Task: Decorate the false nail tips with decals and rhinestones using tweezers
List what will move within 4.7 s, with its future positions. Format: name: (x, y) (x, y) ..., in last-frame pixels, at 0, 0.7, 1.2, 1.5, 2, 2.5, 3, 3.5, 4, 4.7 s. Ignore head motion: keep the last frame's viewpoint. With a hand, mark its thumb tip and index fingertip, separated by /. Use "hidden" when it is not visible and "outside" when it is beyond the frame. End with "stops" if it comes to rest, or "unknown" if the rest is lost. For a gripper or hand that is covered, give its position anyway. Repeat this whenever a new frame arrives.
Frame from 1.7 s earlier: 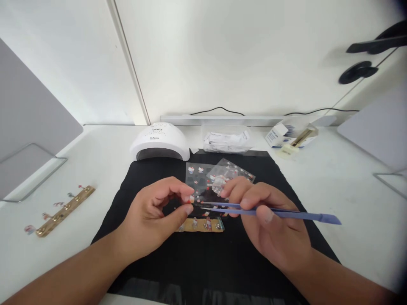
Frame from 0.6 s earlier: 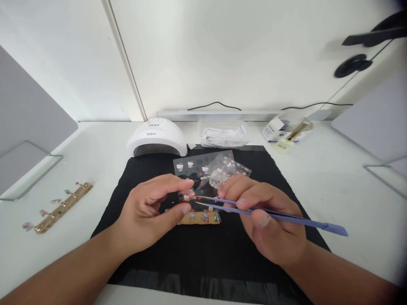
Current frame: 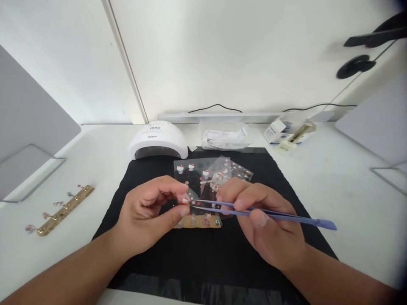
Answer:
purple tweezers: (266, 214) (260, 217) stops
left hand: (187, 208)/(192, 189) (186, 201)/(196, 189) (183, 197)/(191, 190) (183, 200)/(189, 193) (182, 203)/(188, 194) (183, 204)/(189, 193) (182, 199)/(187, 188) (183, 200)/(189, 192) stops
right hand: (250, 212)/(235, 213) (240, 214)/(227, 213) (230, 216)/(223, 214) (226, 216)/(220, 214) (228, 218)/(223, 218) (235, 217)/(226, 218) (229, 216)/(223, 217) (227, 216)/(222, 218) (227, 215)/(216, 213) (227, 213)/(218, 214)

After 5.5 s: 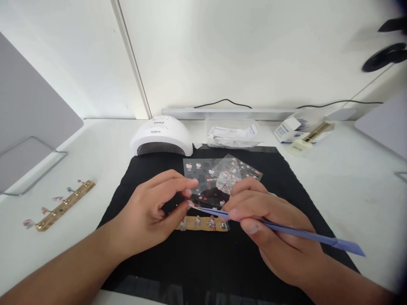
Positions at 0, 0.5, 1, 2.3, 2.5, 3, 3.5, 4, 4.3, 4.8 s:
purple tweezers: (276, 227) (276, 205) (266, 210) (241, 207) (239, 206) (237, 204) (236, 203) (247, 201) (258, 197) (267, 190)
clear cartoon decal sheet: (207, 180) (189, 175) stops
small white and red decal: (191, 204) (200, 194) (193, 207) (185, 217) (185, 217) (184, 217) (184, 216) (192, 217) (201, 217) (214, 218)
left hand: (185, 198)/(200, 184) (177, 178)/(181, 167) (172, 179)/(174, 163) (177, 228)/(182, 218) (177, 229)/(182, 219) (177, 228)/(182, 218) (177, 229)/(182, 219) (179, 234)/(183, 218) (181, 236)/(186, 216) (183, 235)/(190, 215)
right hand: (238, 218)/(229, 222) (252, 195)/(240, 198) (244, 199)/(233, 203) (220, 200)/(214, 208) (218, 200)/(212, 208) (217, 199)/(211, 207) (216, 197)/(211, 205) (229, 195)/(223, 200) (237, 190)/(232, 195) (243, 185)/(240, 187)

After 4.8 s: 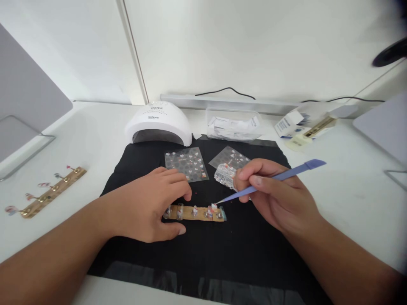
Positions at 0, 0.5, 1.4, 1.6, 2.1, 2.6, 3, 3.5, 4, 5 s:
purple tweezers: (271, 181) (267, 181) (263, 182) (263, 182) (266, 181) (267, 182) (266, 182) (267, 183) (265, 182) (280, 179)
small white and red decal: (213, 208) (212, 209) (212, 213) (212, 213) (217, 214) (217, 214) (216, 214) (218, 214) (218, 213) (227, 213)
left hand: (179, 224)/(187, 205) (178, 224)/(186, 205) (178, 224)/(185, 207) (181, 222)/(189, 209) (186, 209)/(202, 219) (184, 208)/(200, 219) (187, 209)/(200, 218) (180, 193)/(192, 197) (171, 213)/(187, 205) (178, 194)/(181, 181)
right hand: (245, 175)/(242, 177) (243, 177)/(240, 179) (241, 177)/(238, 179) (241, 177)/(238, 180) (249, 175)/(244, 178) (248, 175)/(243, 177) (249, 175)/(244, 176) (252, 174)/(246, 176) (249, 176)/(244, 176) (254, 177)/(252, 179)

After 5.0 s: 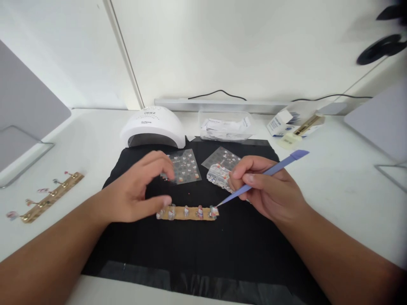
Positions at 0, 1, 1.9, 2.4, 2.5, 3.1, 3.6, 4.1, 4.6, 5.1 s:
left hand: (169, 194)/(172, 183) (180, 193)/(182, 189) (213, 220)/(207, 209) (214, 214)/(208, 211) (214, 214)/(209, 211) (213, 218)/(211, 208) (212, 218)/(210, 207) (212, 216)/(212, 204) (203, 214)/(213, 220) (204, 212)/(217, 218)

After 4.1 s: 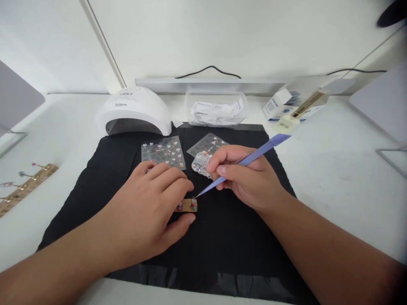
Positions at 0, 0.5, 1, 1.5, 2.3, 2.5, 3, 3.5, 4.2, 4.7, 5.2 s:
purple tweezers: (242, 164) (241, 165) (241, 164) (255, 150) (263, 149) (263, 149) (265, 147) (270, 143) stops
left hand: (190, 208)/(191, 195) (180, 206)/(191, 213) (181, 204)/(196, 210) (181, 198)/(194, 206) (183, 201)/(195, 212) (183, 201)/(195, 211) (185, 201)/(195, 210) (186, 195)/(192, 205) (185, 196)/(195, 205) (185, 197)/(196, 206) (161, 172)/(180, 170)
right hand: (216, 169)/(210, 172) (216, 169)/(211, 172) (216, 169)/(211, 172) (232, 150)/(230, 152) (239, 148)/(235, 149) (239, 147)/(236, 148) (241, 146)/(237, 147) (254, 138)/(255, 138) (254, 138)/(253, 138) (253, 136)/(252, 137) (253, 132)/(253, 136)

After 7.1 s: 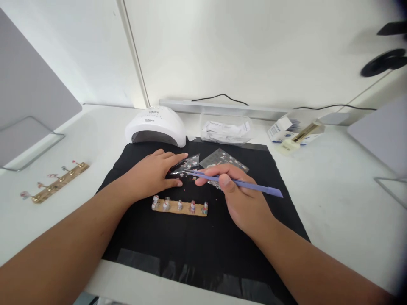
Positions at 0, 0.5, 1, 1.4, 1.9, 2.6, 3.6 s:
purple tweezers: (231, 181) (237, 183) (266, 187) (252, 204) (273, 200) (277, 211) (271, 205)
clear cartoon decal sheet: (183, 168) (191, 165) (203, 150) (186, 150) (191, 150) (195, 151) (190, 148)
left hand: (180, 181)/(186, 154) (186, 178)/(189, 148) (187, 169)/(178, 149) (197, 180)/(195, 161) (188, 174)/(191, 163) (193, 182)/(196, 166) (192, 179)/(200, 170)
right hand: (218, 173)/(205, 174) (226, 177)/(210, 177) (273, 176)/(245, 173) (253, 199)/(226, 191) (262, 191)/(237, 181) (273, 208)/(237, 193) (263, 197)/(232, 195)

